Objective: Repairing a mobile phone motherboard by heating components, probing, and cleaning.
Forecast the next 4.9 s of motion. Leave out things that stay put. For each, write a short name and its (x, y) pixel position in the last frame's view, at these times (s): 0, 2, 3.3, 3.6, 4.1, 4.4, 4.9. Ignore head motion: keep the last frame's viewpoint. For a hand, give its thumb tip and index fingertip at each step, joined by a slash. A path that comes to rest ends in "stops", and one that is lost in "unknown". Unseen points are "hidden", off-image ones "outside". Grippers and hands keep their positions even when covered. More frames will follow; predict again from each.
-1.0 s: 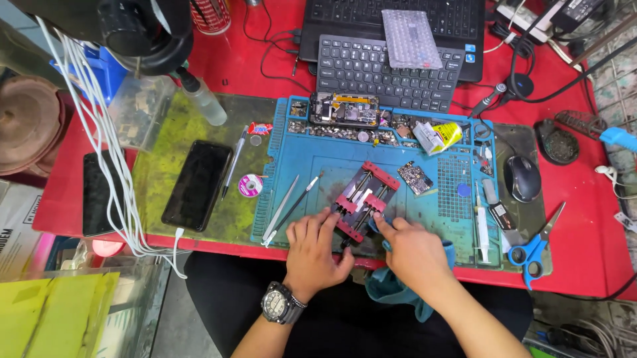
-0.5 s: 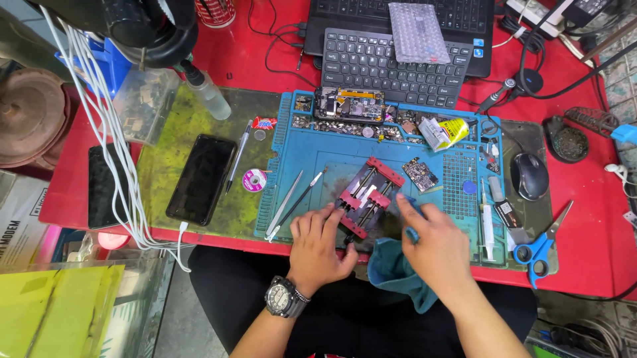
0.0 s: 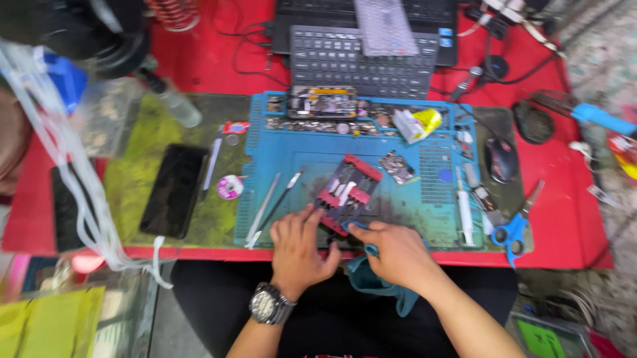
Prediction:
teal cleaning cloth: (382, 278) (575, 198) stops
small phone circuit board: (397, 167) (397, 167) (397, 167) (397, 167) (400, 164) (413, 145) (382, 104)
left hand: (332, 245)/(321, 211) (332, 244)/(319, 211) (342, 244)/(320, 210) (353, 238)/(323, 210) (354, 241)/(319, 211) (350, 241)/(319, 212) (347, 239)/(320, 212)
right hand: (371, 251)/(350, 230) (537, 177)/(553, 186) (535, 202)/(527, 208) (481, 329)/(474, 320) (398, 179)/(414, 154) (413, 159)/(429, 131) (403, 124)/(399, 95)

